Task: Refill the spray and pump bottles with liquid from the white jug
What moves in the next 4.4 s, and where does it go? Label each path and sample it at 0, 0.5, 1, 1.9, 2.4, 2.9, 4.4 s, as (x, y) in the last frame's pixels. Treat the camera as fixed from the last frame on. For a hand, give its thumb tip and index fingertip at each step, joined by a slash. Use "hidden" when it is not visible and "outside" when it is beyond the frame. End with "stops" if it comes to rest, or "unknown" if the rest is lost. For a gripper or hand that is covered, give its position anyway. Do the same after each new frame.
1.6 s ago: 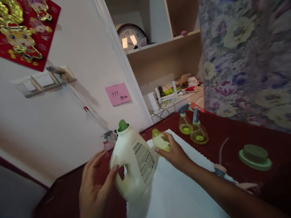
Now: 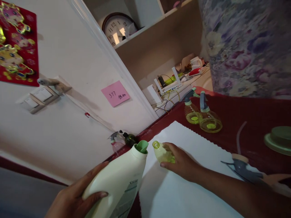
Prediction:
white jug with green spout: (118, 185) (117, 184) (119, 183) (116, 182) (114, 182) (113, 182) (111, 181)
left hand: (102, 187)/(104, 164) (107, 176)/(110, 158) (112, 176)/(115, 156) (108, 173)/(113, 153) (106, 173)/(111, 153) (107, 172)/(111, 151) (107, 164)/(110, 148)

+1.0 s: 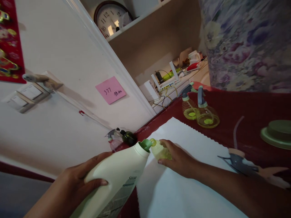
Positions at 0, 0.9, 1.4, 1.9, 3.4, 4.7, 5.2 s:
white jug with green spout: (115, 183) (112, 182) (109, 182) (108, 181) (106, 181) (105, 183) (104, 184)
left hand: (108, 175)/(111, 155) (103, 173)/(109, 152) (101, 172)/(107, 152) (102, 172)/(107, 150) (102, 164)/(106, 147) (101, 168)/(104, 148) (101, 169)/(104, 149)

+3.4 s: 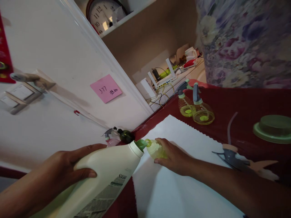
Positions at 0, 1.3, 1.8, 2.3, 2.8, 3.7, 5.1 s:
left hand: (96, 164)/(101, 147) (95, 169)/(100, 148) stops

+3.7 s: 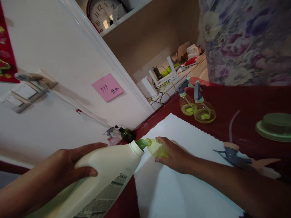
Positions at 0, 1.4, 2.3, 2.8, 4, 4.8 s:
white jug with green spout: (100, 180) (100, 181) (100, 181) (100, 180) (109, 189) (123, 150)
left hand: (97, 165)/(100, 146) (98, 166)/(101, 146) (98, 166)/(103, 146) (99, 164)/(102, 145) (104, 175)/(110, 154) (110, 152)/(101, 141)

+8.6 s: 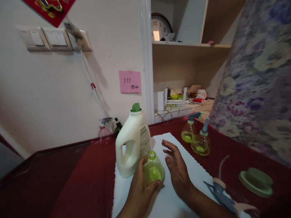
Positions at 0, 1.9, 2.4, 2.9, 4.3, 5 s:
clear yellow-green bottle: (153, 170) (156, 169) (156, 170) (156, 171) (156, 170) (151, 162)
gray and peach trigger spray head with tube: (223, 196) hidden hidden hidden (149, 152) (146, 151)
left hand: (157, 179)/(146, 157) (160, 190)/(149, 160) (163, 191)/(150, 160) (162, 192)/(150, 159) (162, 189)/(150, 158) (158, 156)/(152, 155)

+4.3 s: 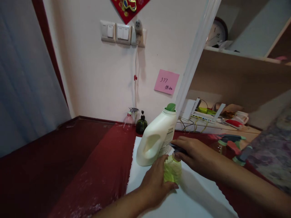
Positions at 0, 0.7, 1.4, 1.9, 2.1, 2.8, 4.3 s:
clear yellow-green bottle: (173, 170) (174, 160) (175, 161) (178, 172) (178, 172) (176, 162) (178, 176)
left hand: (176, 188)/(169, 156) (183, 157)/(177, 154) (184, 158)/(177, 151) (185, 159)/(182, 154) (183, 156)/(179, 149) (187, 158)/(176, 149) (186, 158)/(178, 152)

